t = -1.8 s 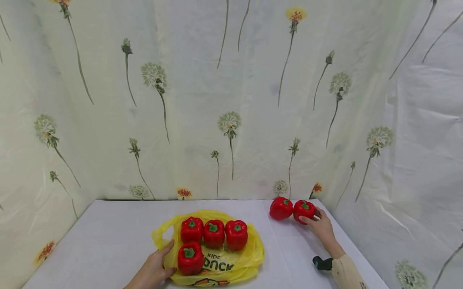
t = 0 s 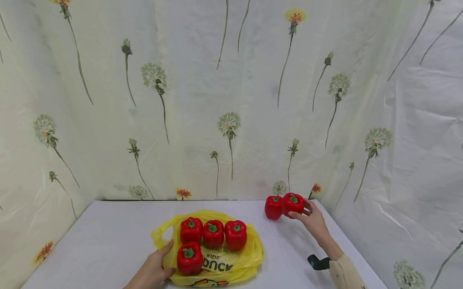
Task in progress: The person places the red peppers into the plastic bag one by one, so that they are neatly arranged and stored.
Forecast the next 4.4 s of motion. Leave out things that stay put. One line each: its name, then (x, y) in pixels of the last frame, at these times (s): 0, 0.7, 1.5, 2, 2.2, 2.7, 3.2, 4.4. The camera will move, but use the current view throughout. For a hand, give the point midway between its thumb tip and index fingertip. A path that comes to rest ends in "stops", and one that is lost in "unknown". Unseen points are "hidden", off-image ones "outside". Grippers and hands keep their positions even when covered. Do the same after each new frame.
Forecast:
red bell pepper: (293, 205) (289, 205) (281, 204) (271, 206) (266, 208) (254, 213) (234, 231) (218, 251)
right hand: (303, 202) (299, 201) (290, 201) (281, 203) (277, 204) (264, 210) (246, 225) (230, 242)

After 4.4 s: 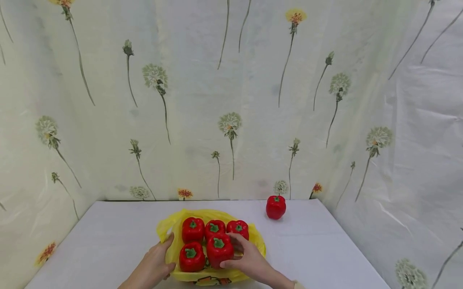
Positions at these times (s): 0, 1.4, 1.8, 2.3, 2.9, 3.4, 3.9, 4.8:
red bell pepper: (220, 250) (217, 257) stops
right hand: (232, 241) (229, 250) (227, 252) (225, 253) (229, 253) (230, 251) (233, 248) (242, 239)

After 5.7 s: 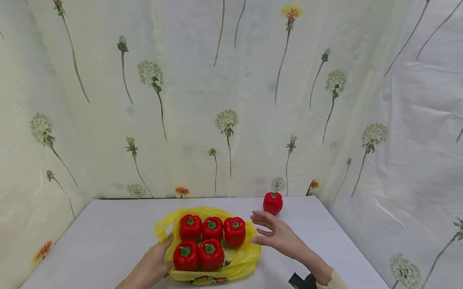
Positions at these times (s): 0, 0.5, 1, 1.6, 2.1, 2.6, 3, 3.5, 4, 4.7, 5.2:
right hand: (259, 221) (272, 214) (285, 204) (290, 201) (292, 201) (290, 202) stops

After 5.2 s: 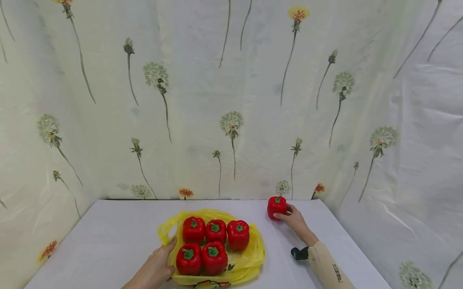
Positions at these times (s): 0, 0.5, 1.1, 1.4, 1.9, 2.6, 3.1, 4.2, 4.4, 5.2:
red bell pepper: (277, 208) (278, 209) (280, 210) (283, 211) (284, 211) (283, 210) (279, 209) (264, 209) (263, 209) (253, 220)
right hand: (287, 206) (288, 207) (290, 208) (292, 209) (294, 209) (292, 208) (288, 207) (275, 207) (274, 208) (263, 218)

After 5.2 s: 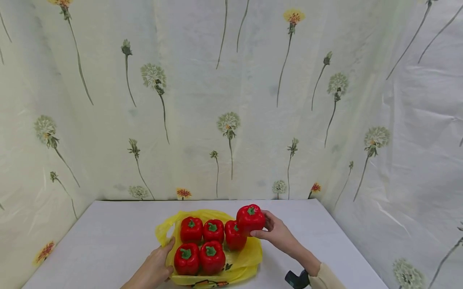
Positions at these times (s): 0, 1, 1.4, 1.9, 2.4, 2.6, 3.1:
red bell pepper: (250, 219) (245, 239) (242, 246) (240, 249) (238, 253) stops
right hand: (260, 218) (254, 234) (253, 240) (250, 244) (249, 246) stops

